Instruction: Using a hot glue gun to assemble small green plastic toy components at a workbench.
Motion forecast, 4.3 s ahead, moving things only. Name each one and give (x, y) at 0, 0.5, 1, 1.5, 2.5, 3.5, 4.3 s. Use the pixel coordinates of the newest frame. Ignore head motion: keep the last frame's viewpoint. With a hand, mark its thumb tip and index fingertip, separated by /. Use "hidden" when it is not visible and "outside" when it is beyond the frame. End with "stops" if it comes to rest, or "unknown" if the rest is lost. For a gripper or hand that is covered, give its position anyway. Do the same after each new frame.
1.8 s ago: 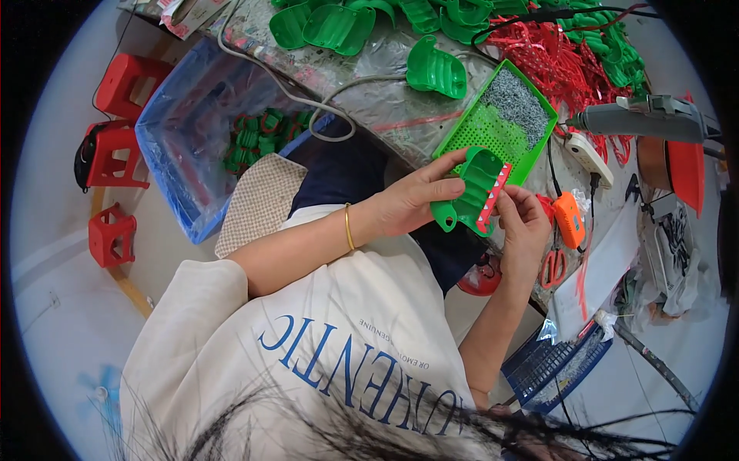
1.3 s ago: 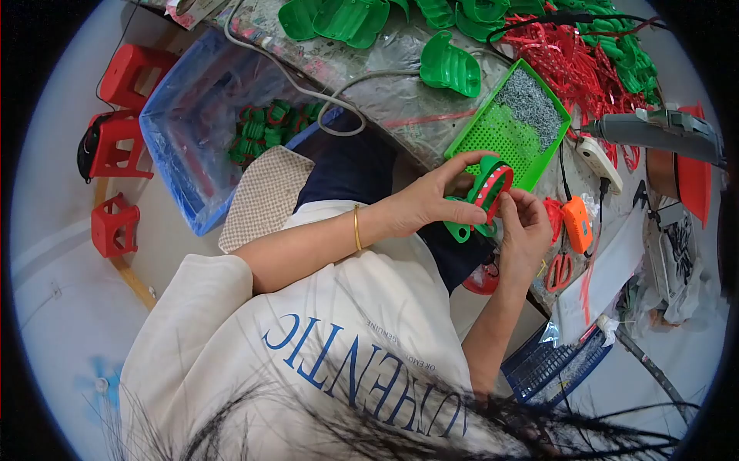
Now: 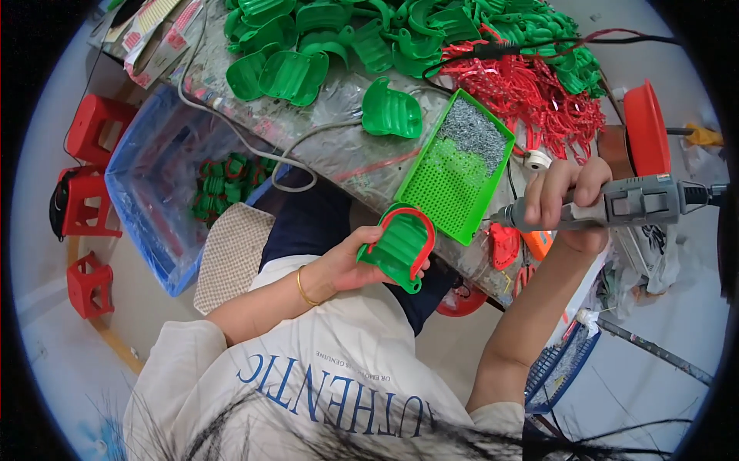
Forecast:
green plastic toy jaw with red teeth trim: (400, 247) (405, 245) (415, 237) (414, 236) (414, 235) (413, 241) (412, 244)
grey corded electric screwdriver: (600, 205) (597, 209) (571, 172) (520, 154) (554, 188) (538, 209) (546, 161)
left hand: (382, 226)/(424, 236) (385, 220)/(427, 233) (395, 211)/(438, 226) (395, 208)/(436, 224) (397, 208)/(435, 220) (396, 218)/(435, 225) (392, 215)/(432, 232)
right hand: (596, 260)/(578, 189) (605, 264)/(587, 177) (534, 135)/(545, 123) (486, 132)/(495, 128) (527, 152)/(531, 137) (509, 178)/(516, 153) (513, 134)/(522, 121)

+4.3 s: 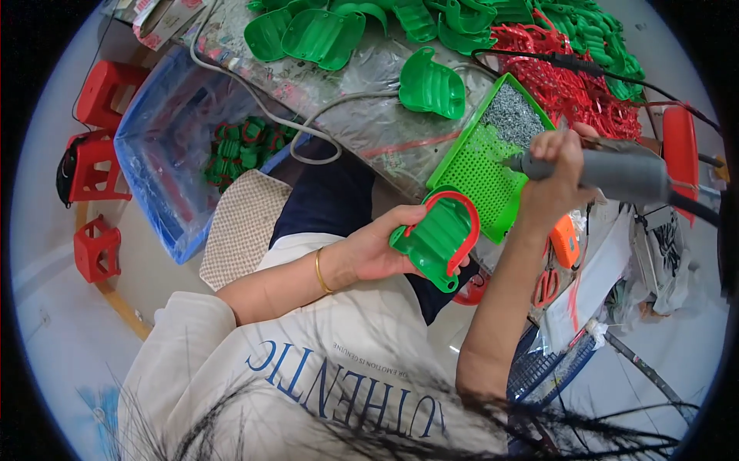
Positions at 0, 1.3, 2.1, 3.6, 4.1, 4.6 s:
green plastic toy jaw with red teeth trim: (440, 237) (434, 227) (432, 225) (428, 237) (427, 233) (426, 231)
grey corded electric screwdriver: (596, 171) (561, 155) (603, 228) (604, 189) (570, 139) (565, 138)
right hand: (567, 135)/(576, 121) (531, 122)/(538, 116) (579, 187)/(586, 162) (576, 153)/(584, 137) (538, 110)/(543, 106) (533, 108)/(538, 107)

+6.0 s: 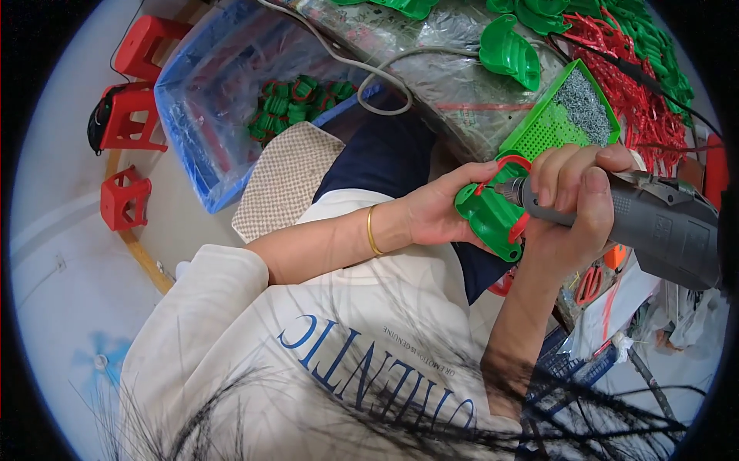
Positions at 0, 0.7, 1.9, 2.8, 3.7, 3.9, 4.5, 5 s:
grey corded electric screwdriver: (626, 217) (650, 220) hidden hidden hidden hidden hidden hidden
green perforated tray of screws: (562, 124) (562, 124) (562, 124) (562, 124) (569, 135) (569, 136) (565, 134) (557, 139)
crumpled white tissue wad: hidden hidden hidden hidden (570, 114) (581, 124) (601, 122) (604, 119)
left hand: (490, 159)/(521, 178) (487, 160)/(516, 184) (291, 99)/(286, 94) (401, 100)/(409, 91) (501, 177)/(508, 164) (501, 178)/(507, 162) stops
right hand: (590, 174)/(600, 139) (619, 203)/(639, 151) (660, 192)/(670, 177) (616, 219)/(622, 218) (578, 128)/(581, 117) (583, 134)/(587, 125) (600, 128)/(608, 120) (609, 129)/(611, 117)

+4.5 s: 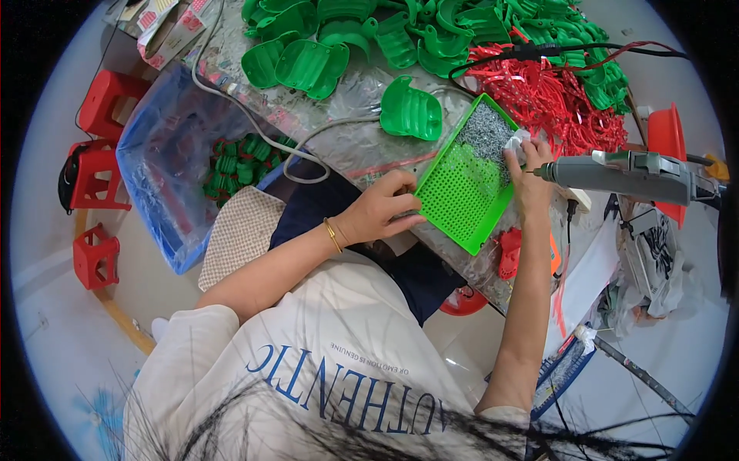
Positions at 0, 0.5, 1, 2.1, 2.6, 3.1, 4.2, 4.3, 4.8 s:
crumpled white tissue wad: (516, 145) (521, 140) hidden (475, 172) (502, 168) (495, 145) (484, 136) (474, 131) (481, 175)
right hand: (515, 152)/(524, 141) (526, 149)/(528, 137) (524, 155)/(519, 143) (485, 182)/(481, 168) (511, 177)/(505, 165) (496, 159)/(498, 147) (488, 146)/(489, 135) (480, 141)/(478, 129) (488, 184)/(485, 171)

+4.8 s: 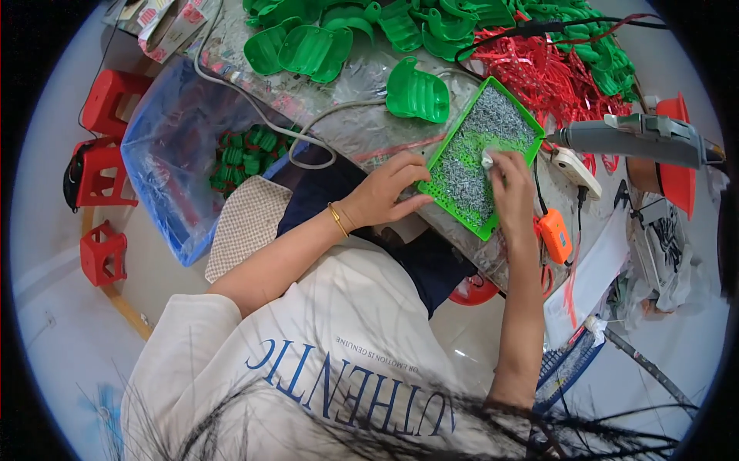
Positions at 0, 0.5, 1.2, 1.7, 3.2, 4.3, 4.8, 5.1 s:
crumpled white tissue wad: (490, 159) (474, 167) (464, 173) (442, 185) (460, 167) (492, 155) (501, 165) (498, 173)
right hand: (497, 169)/(495, 155) (475, 185)/(473, 174) (471, 186)/(469, 174) (455, 189)/(453, 177) (463, 181)/(465, 171) (485, 169)/(488, 162) (508, 170)/(510, 161) (496, 189)/(494, 172)

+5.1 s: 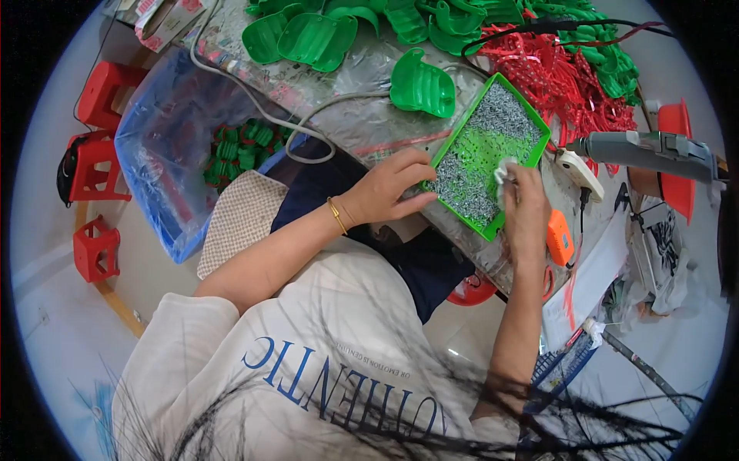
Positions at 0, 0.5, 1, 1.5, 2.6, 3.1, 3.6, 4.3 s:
crumpled white tissue wad: (505, 172) (484, 204) (506, 169) (488, 188) (490, 190) (458, 184) (471, 165) (497, 164)
right hand: (502, 188)/(501, 170) (489, 213)/(485, 203) (505, 186)/(504, 176) (494, 208)/(492, 197) (506, 197)/(504, 184) (477, 196)/(475, 185) (469, 172)/(470, 159) (483, 168)/(488, 159)

